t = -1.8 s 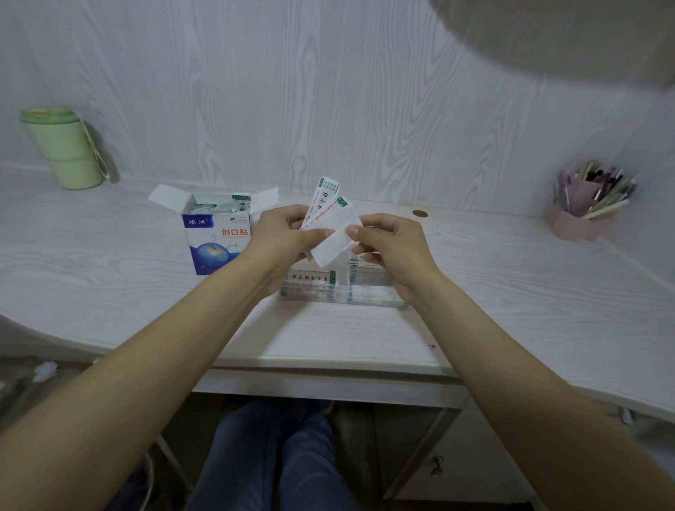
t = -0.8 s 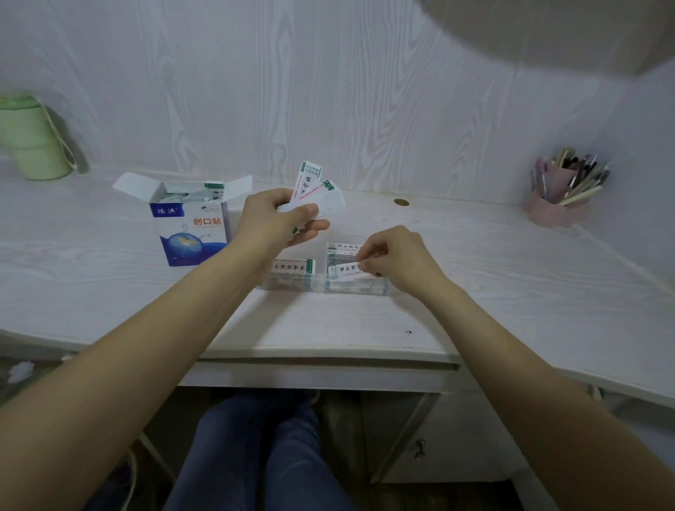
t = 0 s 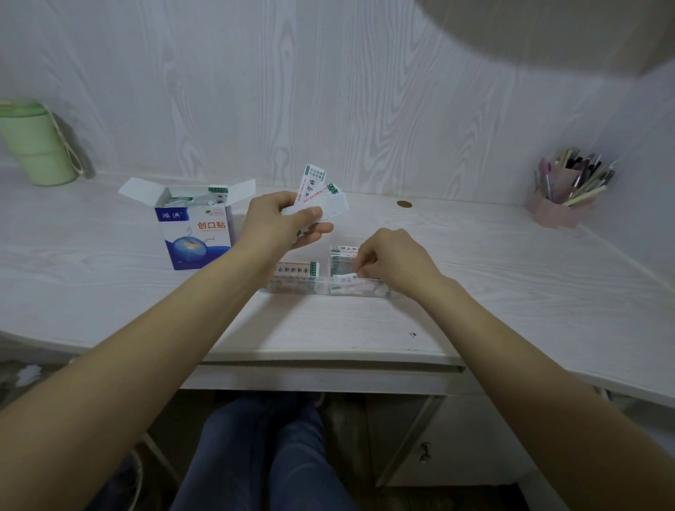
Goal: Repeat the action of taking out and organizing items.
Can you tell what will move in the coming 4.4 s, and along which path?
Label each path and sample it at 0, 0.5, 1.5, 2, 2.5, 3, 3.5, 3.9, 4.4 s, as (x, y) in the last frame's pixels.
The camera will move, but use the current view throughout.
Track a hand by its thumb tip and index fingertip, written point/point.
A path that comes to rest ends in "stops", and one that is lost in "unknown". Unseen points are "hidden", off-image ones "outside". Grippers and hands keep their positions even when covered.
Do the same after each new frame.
white and green wrapped bandage: hidden hidden (335, 229) (338, 231) (346, 224) (354, 272) (352, 280) (359, 283) (359, 283)
left hand: (316, 212)/(313, 202) (311, 210)/(309, 201) (316, 221)/(319, 212) (320, 222)/(324, 210) (304, 212)/(304, 207) (305, 211)/(306, 208) (309, 210)/(309, 205) (316, 206)/(317, 202) (317, 204)/(317, 198)
right hand: (367, 272)/(354, 272) (376, 270)/(360, 270) (345, 229)/(348, 214) (349, 226)/(346, 224) (368, 212)/(363, 217) (366, 264)/(362, 263) (368, 267)/(354, 271) (394, 262)/(385, 268) (390, 260)/(385, 266)

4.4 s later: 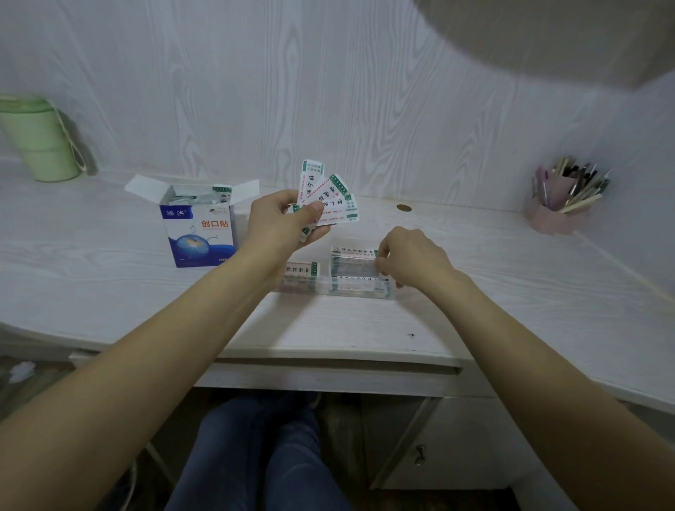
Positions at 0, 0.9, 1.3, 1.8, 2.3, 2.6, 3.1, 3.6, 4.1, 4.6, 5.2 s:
fanned bunch of wrapped bandages: (323, 196) (332, 210) (323, 206) (318, 200) (316, 202) (326, 209) (326, 207) (324, 205) (323, 203) (327, 212) (320, 211)
white and green wrapped bandage: hidden (340, 240) (349, 236) (356, 277) (354, 283) stops
white and green wrapped bandages: hidden hidden hidden hidden hidden hidden (334, 237) (341, 239) (346, 237) (354, 237) (357, 244)
left hand: (320, 205)/(320, 199) (328, 223)/(331, 216) (321, 217)/(325, 216) (314, 211)/(317, 207) (313, 213)/(316, 209) (329, 227)/(329, 217) (331, 229)/(329, 218) (331, 231)/(328, 218) (330, 225)/(328, 218) (333, 228)/(328, 223) (329, 233)/(321, 222)
right hand: (390, 262)/(385, 267) (352, 236)/(362, 225) (361, 231)/(363, 223) (362, 268)/(367, 267) (365, 271)/(366, 267) (349, 219)/(352, 218) (349, 235)/(350, 218) (355, 230)/(355, 221) (361, 228)/(361, 231) (371, 231)/(368, 229) (366, 239)/(370, 240)

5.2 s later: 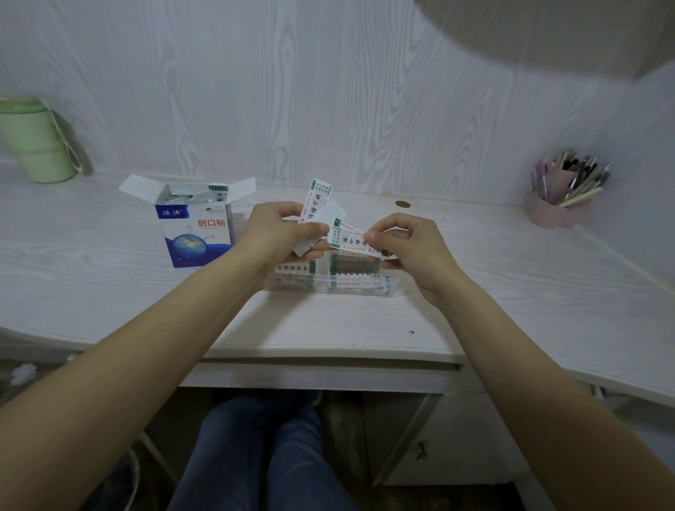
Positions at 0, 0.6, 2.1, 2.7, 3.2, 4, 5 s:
fanned bunch of wrapped bandages: (317, 209) (314, 208) (319, 209) (320, 211) (340, 215) (323, 217) (360, 257)
white and green wrapped bandages: (355, 241) (357, 271) (357, 278) (356, 278) (356, 278) hidden hidden
white and green wrapped bandage: hidden (322, 216) (326, 218) (329, 224) (342, 233) (356, 274) (360, 276)
left hand: (326, 230)/(319, 219) (323, 228)/(316, 215) (326, 229)/(322, 217) (330, 235)/(326, 221) (333, 231)/(340, 232) (313, 219)/(320, 215) (344, 260)/(344, 249)
right hand: (364, 235)/(368, 237) (369, 256)/(364, 261) (372, 271)/(392, 256) (346, 230)/(343, 226) (365, 218)/(359, 221) (374, 263)/(368, 263) (376, 253)/(373, 251)

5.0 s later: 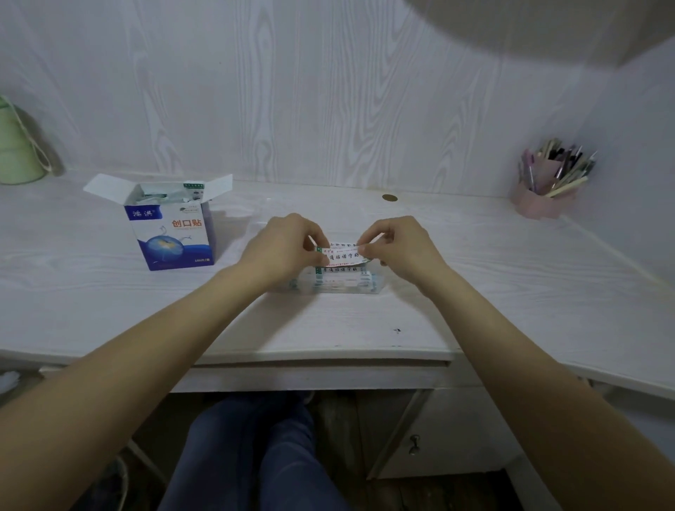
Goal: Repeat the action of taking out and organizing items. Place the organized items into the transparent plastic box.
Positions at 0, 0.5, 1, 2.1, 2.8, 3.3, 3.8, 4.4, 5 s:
fanned bunch of wrapped bandages: (343, 255) (343, 274) stops
bunch of white and green wrapped bandages: hidden hidden hidden hidden hidden (175, 179) (191, 165) (204, 135) (206, 108)
left hand: (327, 258)/(327, 247) (328, 267)/(327, 265) (318, 240)/(313, 235) (148, 196)/(161, 190) (161, 197)/(166, 200) (137, 164)/(157, 166) (168, 175)/(177, 182) (175, 137)/(179, 142) (202, 105)/(206, 111)
right hand: (360, 250)/(357, 248) (357, 269)/(363, 264) (348, 248)/(352, 250) (186, 189)/(187, 195) (172, 196)/(175, 185) (179, 169)/(176, 174) (197, 157)/(190, 156) (199, 132)/(204, 141) (220, 112)/(213, 91)

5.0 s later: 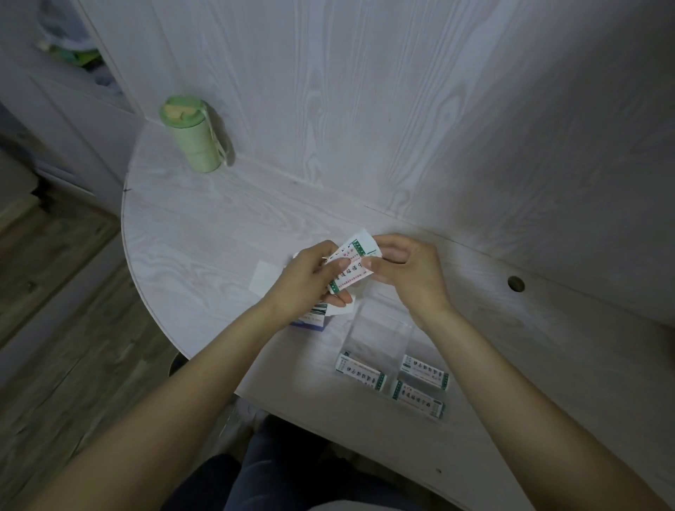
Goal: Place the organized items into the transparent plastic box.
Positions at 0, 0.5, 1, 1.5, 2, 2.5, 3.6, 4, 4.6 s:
bunch of white and green wrapped bandages: (351, 260) (354, 258) (352, 269) (349, 270) (352, 277) (372, 282) (367, 281) (362, 287) (361, 286)
white and green wrapped bandage: hidden (364, 289) (381, 334) (363, 344) (370, 347) (370, 347) (370, 347) (370, 347) hidden
white and green wrapped bandages: hidden hidden hidden hidden hidden (369, 313) (374, 316) (378, 328) (363, 343)
left hand: (349, 258)/(351, 265) (348, 267)/(357, 266) (351, 282)/(353, 277) (347, 283)/(350, 278) (351, 290)/(353, 287) (363, 291)/(369, 296) (357, 291)/(361, 295) (349, 293)/(355, 300) (349, 293)/(350, 299)
right hand: (362, 262)/(362, 243) (373, 280)/(379, 264) (388, 330)/(389, 327) (377, 338)/(371, 339) (368, 327)/(358, 326) (383, 303)/(386, 290) (392, 307)/(387, 306) (395, 319)/(394, 318) (378, 336)/(377, 337)

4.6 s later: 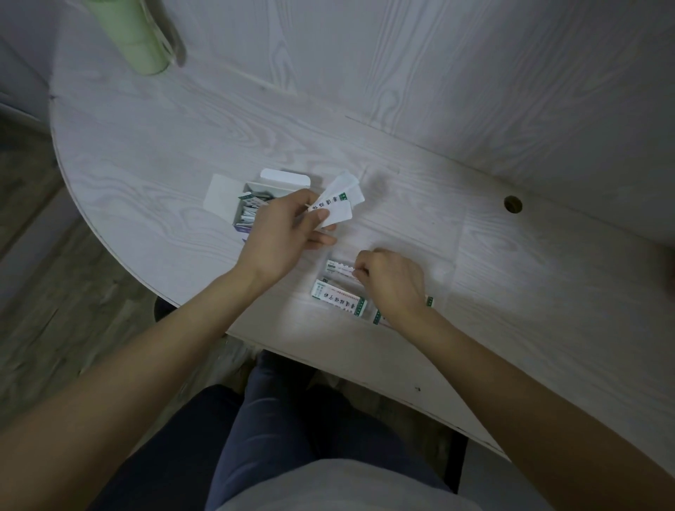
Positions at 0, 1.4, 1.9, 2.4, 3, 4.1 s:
bunch of white and green wrapped bandages: (335, 200) (347, 207) (349, 208) (356, 215) (360, 214) (345, 211)
left hand: (322, 208)/(324, 216) (332, 215)/(336, 222) (336, 214)/(339, 218) (344, 222)/(347, 228) (346, 220)/(349, 228) (334, 225)/(340, 222)
right hand: (358, 260)/(358, 262) (321, 292)/(337, 286) (337, 286)/(336, 282) (344, 292)/(346, 279) (334, 288)/(338, 276) (378, 241)/(376, 231)

